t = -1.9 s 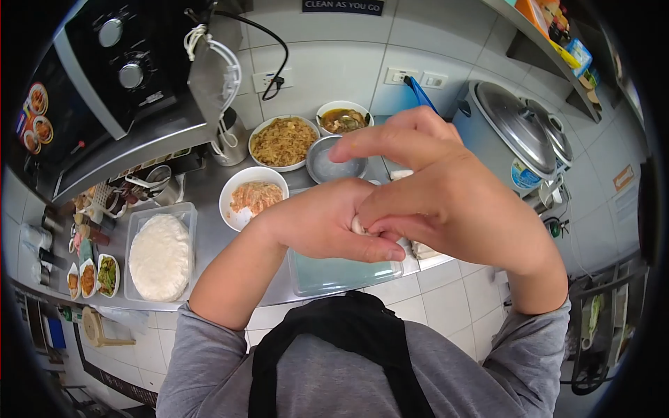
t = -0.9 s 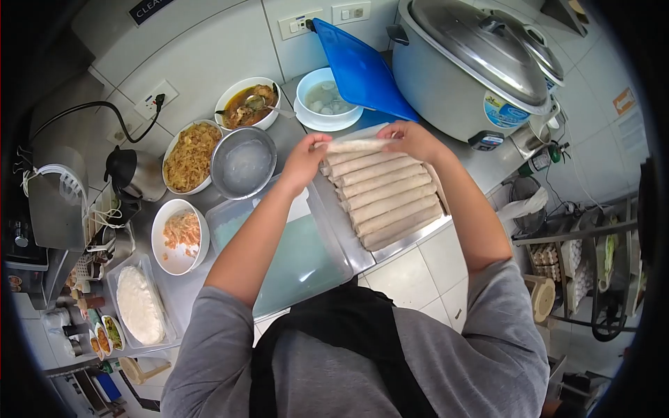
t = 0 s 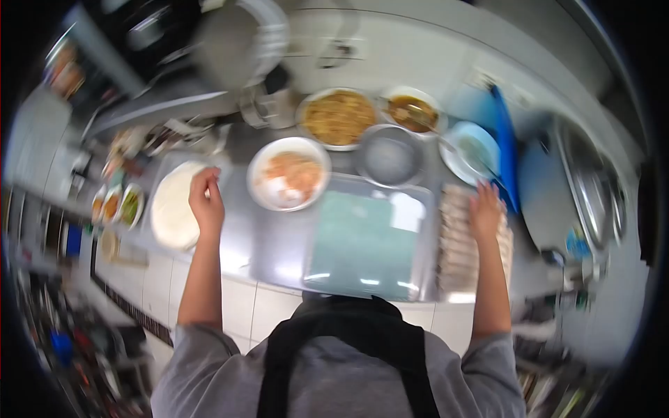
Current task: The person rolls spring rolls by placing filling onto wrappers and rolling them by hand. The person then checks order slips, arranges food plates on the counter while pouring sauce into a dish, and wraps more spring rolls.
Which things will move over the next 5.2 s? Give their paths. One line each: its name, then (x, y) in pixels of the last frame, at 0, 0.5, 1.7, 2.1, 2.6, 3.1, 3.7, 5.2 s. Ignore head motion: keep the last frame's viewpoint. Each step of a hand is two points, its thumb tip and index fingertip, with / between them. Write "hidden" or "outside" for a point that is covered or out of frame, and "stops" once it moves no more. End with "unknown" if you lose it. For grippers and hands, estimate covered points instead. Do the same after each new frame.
thin white spring roll wrapper: (178, 205) (178, 205) (177, 205) (185, 202) (172, 190) (115, 151) (246, 250) hidden
left hand: (215, 180)/(218, 170) (192, 217)/(191, 213) (178, 229)/(180, 221) (171, 206)/(174, 206) (125, 167)/(128, 166) (80, 133)/(82, 129) (182, 221)/(190, 219) (205, 382)/(206, 378)
right hand: (471, 197)/(479, 182) (321, 264)/(319, 241) (316, 265)/(317, 244) (322, 262)/(321, 242) unknown

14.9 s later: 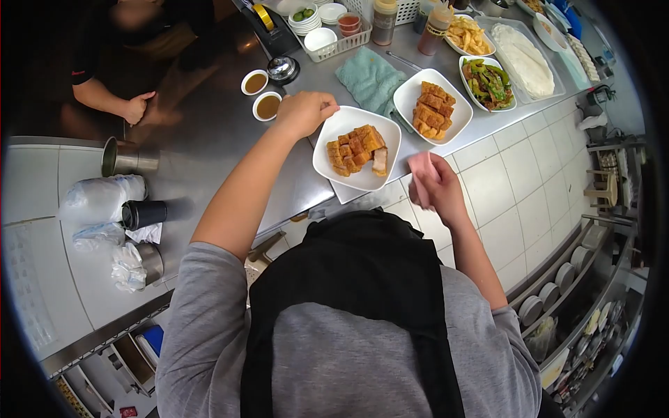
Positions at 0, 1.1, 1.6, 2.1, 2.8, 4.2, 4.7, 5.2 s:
pink cloth: (421, 178) (400, 203) (453, 177) (439, 168) (382, 146) (424, 159) stops
white plate of fried pork, two rows: (356, 148) (345, 153) (237, 179) (212, 190) (304, 162) (343, 121) (349, 123) (349, 123)
left hand: (336, 109)/(329, 111) (307, 167)/(307, 155) (213, 204)/(214, 196) (196, 217)/(197, 210) (262, 165)/(269, 155) (309, 112)/(301, 101) (347, 127)/(346, 104) (343, 118)/(340, 98)
right hand: (420, 171)/(421, 158) (405, 192)/(400, 183) (468, 164)/(455, 159) (450, 147)/(446, 146) (372, 144)/(384, 145) (368, 151)/(376, 128) (373, 131)/(373, 119) (372, 121)/(371, 112)

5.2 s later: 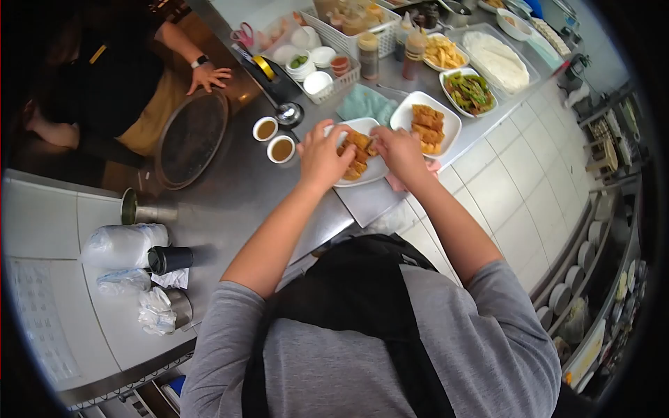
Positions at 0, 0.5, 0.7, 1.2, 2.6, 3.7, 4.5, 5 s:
left hand: (351, 149)/(346, 132) (327, 137)/(320, 129) (323, 136)/(316, 125) (321, 136)/(318, 132) (328, 117)/(324, 117) (351, 129)/(351, 136) (348, 132)/(351, 135) (351, 139)/(354, 147)
right hand: (376, 148)/(374, 140) (369, 145)/(375, 135) (367, 145)/(372, 136) (375, 151)/(376, 142) (371, 167)/(374, 156) (367, 167)/(374, 154) (369, 167)/(374, 158) (372, 173)/(376, 162)

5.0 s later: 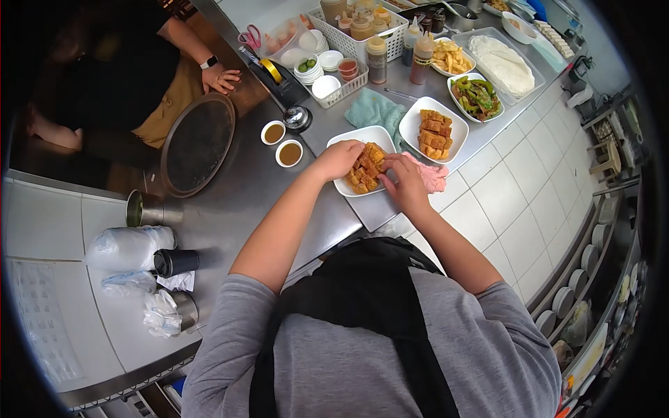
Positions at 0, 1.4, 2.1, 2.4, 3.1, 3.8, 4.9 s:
pink cloth: (433, 178) (385, 181) (323, 177) stops
white plate of fried pork, two rows: (364, 162) (364, 162) (357, 166) (355, 167) (283, 198) (206, 219) (202, 220)
white plate of fried pork: (434, 131) (434, 131) (434, 131) (434, 131) (434, 131) (421, 126) (242, 190)
left hand: (360, 145)/(363, 152) (323, 188)/(322, 190) (319, 164)/(317, 163) (320, 163)/(319, 155) (255, 212)/(252, 201) (196, 245)/(192, 245) (231, 281)/(217, 271)
right hand: (381, 178)/(385, 168) (419, 183)/(418, 175) (391, 141)/(383, 137) (390, 161)/(389, 163) (446, 156)/(454, 147) (447, 137)/(444, 134) (278, 183)/(286, 166)

